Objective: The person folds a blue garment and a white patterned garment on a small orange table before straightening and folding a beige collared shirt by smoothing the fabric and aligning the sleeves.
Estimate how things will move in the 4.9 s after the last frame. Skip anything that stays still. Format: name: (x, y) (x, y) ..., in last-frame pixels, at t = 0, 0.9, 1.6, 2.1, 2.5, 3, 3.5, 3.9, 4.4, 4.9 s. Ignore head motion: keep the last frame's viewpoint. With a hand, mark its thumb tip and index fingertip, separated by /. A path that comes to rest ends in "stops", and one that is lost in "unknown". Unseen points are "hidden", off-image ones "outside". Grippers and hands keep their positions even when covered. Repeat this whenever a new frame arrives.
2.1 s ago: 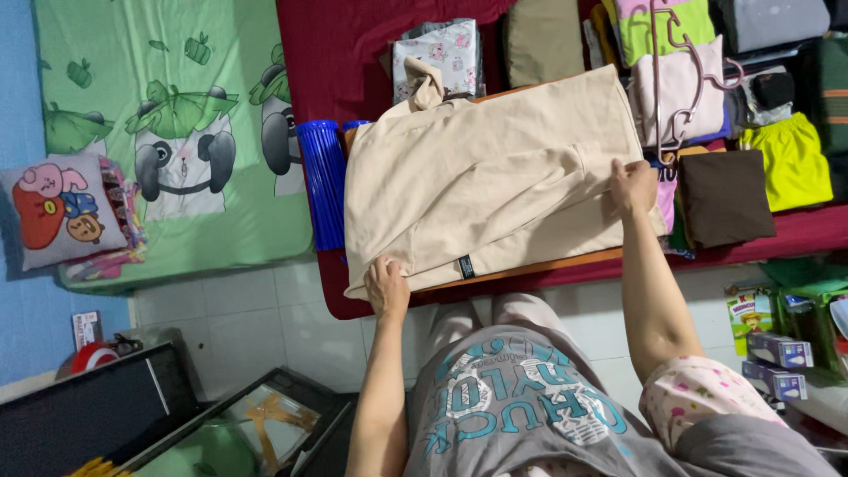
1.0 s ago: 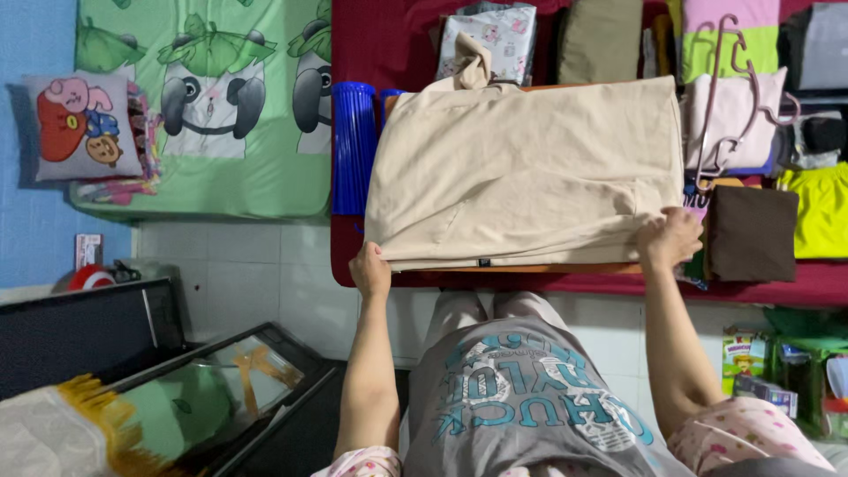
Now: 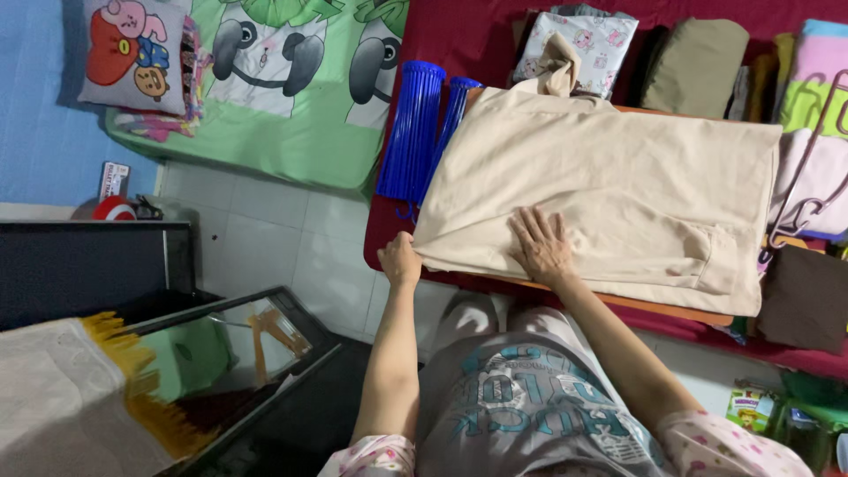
beige collared shirt: (603, 196) (605, 188) (602, 195) (605, 196) (596, 192) (590, 194) (589, 196) (588, 191) (587, 181) (579, 182)
left hand: (411, 250)/(410, 239) (455, 186)/(460, 185) (444, 212)/(449, 221) (432, 202)/(440, 216) (440, 166)/(450, 184) (437, 154)/(450, 164) (429, 151)/(443, 157) (443, 162)/(450, 166) (440, 154)/(440, 156) (430, 141)/(427, 147)
right hand: (509, 252)/(512, 217) (479, 196)/(493, 163) (492, 182)/(498, 156) (487, 191)/(499, 160) (495, 192)/(514, 161) (591, 194)/(619, 173) (730, 196)/(749, 189) (736, 189)/(746, 195) (737, 180)/(736, 189) (743, 153)/(736, 165)

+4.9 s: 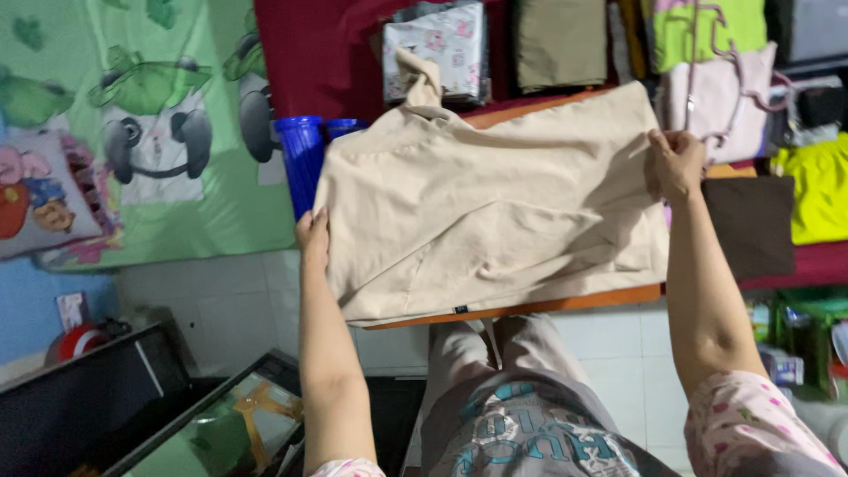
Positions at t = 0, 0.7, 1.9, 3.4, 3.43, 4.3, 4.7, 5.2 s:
beige collared shirt: (490, 209) (481, 219) (505, 260) (504, 267) (505, 266) (507, 273) (509, 258) (507, 279)
left hand: (326, 209)/(328, 213) (323, 200)/(320, 207) (338, 268)/(339, 273) (485, 272)/(477, 255) (470, 263)/(461, 247) (388, 289)/(387, 301) (429, 279)/(411, 276) (430, 302)/(442, 294)
right hand: (654, 132)/(653, 144) (618, 106)/(614, 92) (688, 252)/(680, 251) (587, 217)/(617, 194) (577, 213)/(605, 191) (537, 260)/(518, 246) (535, 214)/(552, 209) (508, 245)/(497, 232)

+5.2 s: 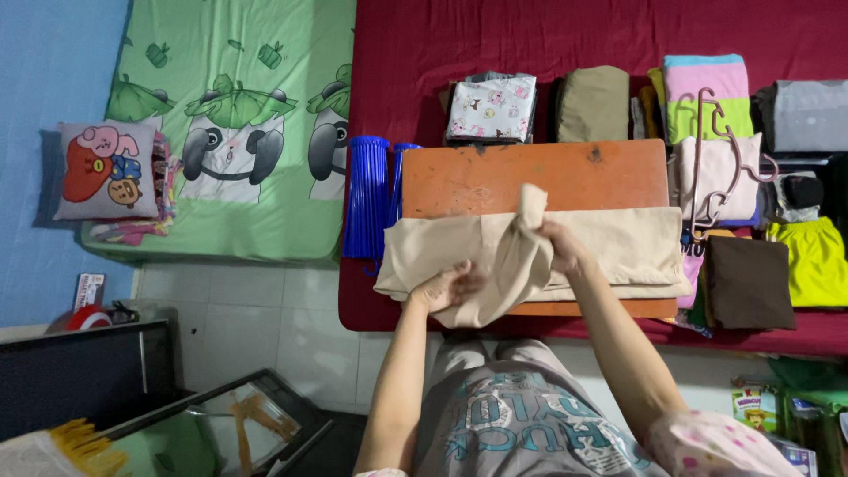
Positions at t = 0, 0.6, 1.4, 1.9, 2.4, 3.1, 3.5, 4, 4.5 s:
beige collared shirt: (533, 257) (523, 269) (530, 257) (526, 257) (519, 258) (517, 262) (506, 268) (507, 271) (575, 266)
left hand: (466, 265)/(474, 270) (520, 278)/(533, 272) (466, 241)/(461, 243) (437, 228)/(428, 228) (401, 237)/(403, 231) (498, 268)/(485, 232) (494, 297)/(472, 232) (492, 297)/(470, 234) (541, 275)/(519, 237)
right hand: (534, 230)/(525, 223) (532, 280)/(523, 247) (665, 221)/(661, 226) (665, 234)/(662, 246) (650, 240)/(657, 249) (635, 245)/(641, 254) (621, 257)/(651, 268) (648, 261)/(639, 260) (747, 246)/(740, 232)

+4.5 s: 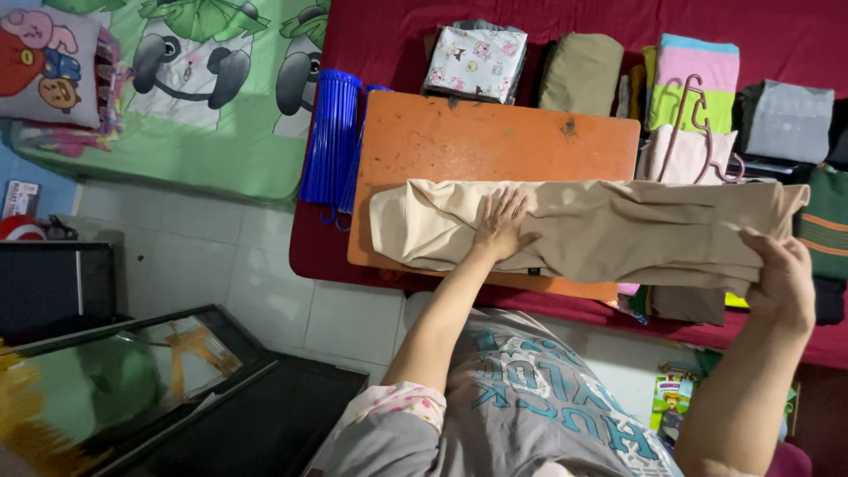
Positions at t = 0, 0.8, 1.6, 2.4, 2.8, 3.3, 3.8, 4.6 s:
beige collared shirt: (576, 232) (484, 225) (484, 225) (495, 221) (501, 215) (496, 211) (493, 210) (504, 209)
left hand: (538, 237)/(523, 196) (392, 189)/(391, 178) (414, 209)/(413, 207) (418, 203)/(408, 207) (495, 217)/(493, 199) (488, 215)/(475, 175) (485, 212)/(462, 179) (476, 254)/(485, 209)
right hand: (752, 233)/(748, 219) (430, 265)/(433, 224) (565, 187)/(562, 165) (518, 205)/(532, 180) (522, 217)/(537, 190) (521, 225)/(540, 198) (582, 262)/(592, 245) (589, 248)/(598, 232)

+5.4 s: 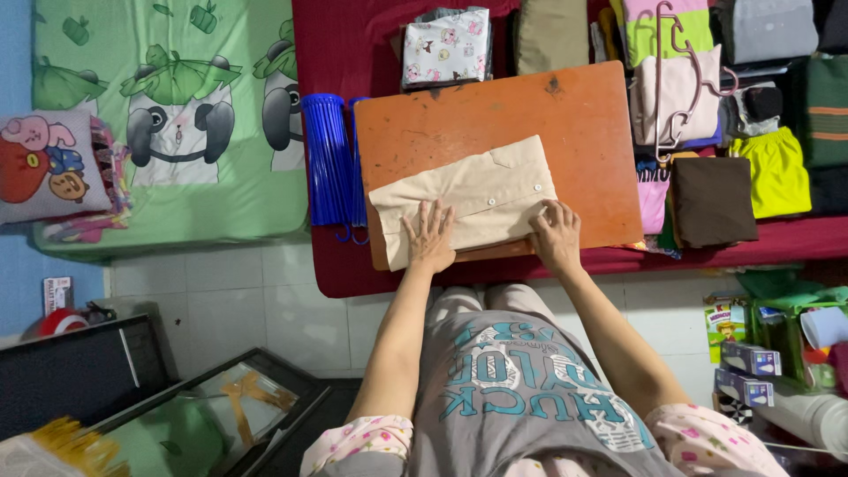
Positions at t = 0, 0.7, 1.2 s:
left hand: (446, 250)/(450, 206) (454, 248)/(450, 206) (483, 220)/(464, 181)
right hand: (533, 234)/(533, 219) (538, 217)/(537, 217) (493, 205)/(493, 182)

